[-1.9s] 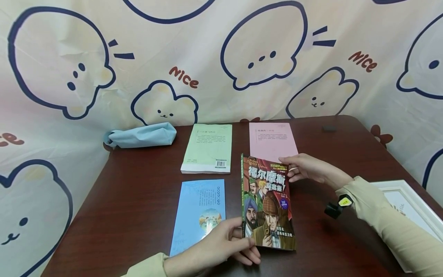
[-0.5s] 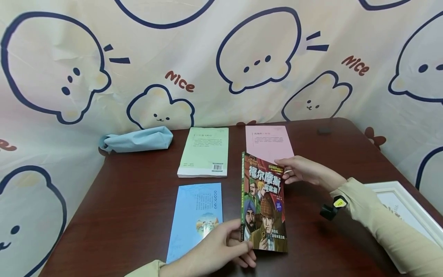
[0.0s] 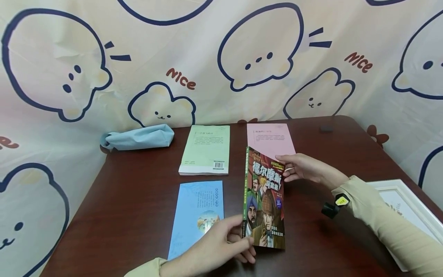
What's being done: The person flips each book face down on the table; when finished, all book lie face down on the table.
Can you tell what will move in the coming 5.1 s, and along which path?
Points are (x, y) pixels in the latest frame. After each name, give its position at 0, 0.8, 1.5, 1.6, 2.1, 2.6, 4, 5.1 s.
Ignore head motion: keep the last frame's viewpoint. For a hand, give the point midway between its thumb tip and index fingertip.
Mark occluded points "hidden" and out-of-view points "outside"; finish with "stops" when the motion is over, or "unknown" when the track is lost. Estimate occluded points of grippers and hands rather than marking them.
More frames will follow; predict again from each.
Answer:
Sherlock Holmes book with dark green back cover: (264, 199) (265, 197) (265, 196) (265, 196) (265, 195) (266, 195) (274, 198) (275, 204)
left hand: (249, 239) (248, 242) (248, 243) (248, 243) (248, 244) (249, 245) (250, 248) (253, 251)
right hand: (271, 159) (270, 159) (269, 159) (268, 160) (267, 162) (270, 161) (272, 164) (272, 169)

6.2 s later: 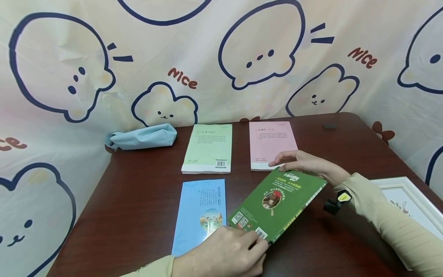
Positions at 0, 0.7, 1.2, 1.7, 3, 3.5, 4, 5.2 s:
Sherlock Holmes book with dark green back cover: (276, 203) (273, 206) (272, 206) (273, 208) (273, 209) (272, 209) (272, 209) (273, 212)
left hand: (254, 252) (258, 256) (255, 253) (259, 259) (261, 256) (262, 256) (263, 256) (251, 201)
right hand: (273, 169) (274, 168) (274, 169) (274, 171) (273, 178) (273, 176) (274, 176) (325, 195)

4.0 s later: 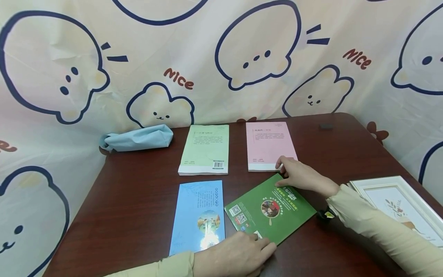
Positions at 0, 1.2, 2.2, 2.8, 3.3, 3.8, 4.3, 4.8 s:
left hand: (262, 258) (249, 202) (248, 206) (249, 212) (250, 216) (251, 218) (251, 220) (253, 225)
right hand: (272, 176) (322, 195) (311, 184) (306, 177) (302, 181) (300, 180) (301, 178) (298, 175)

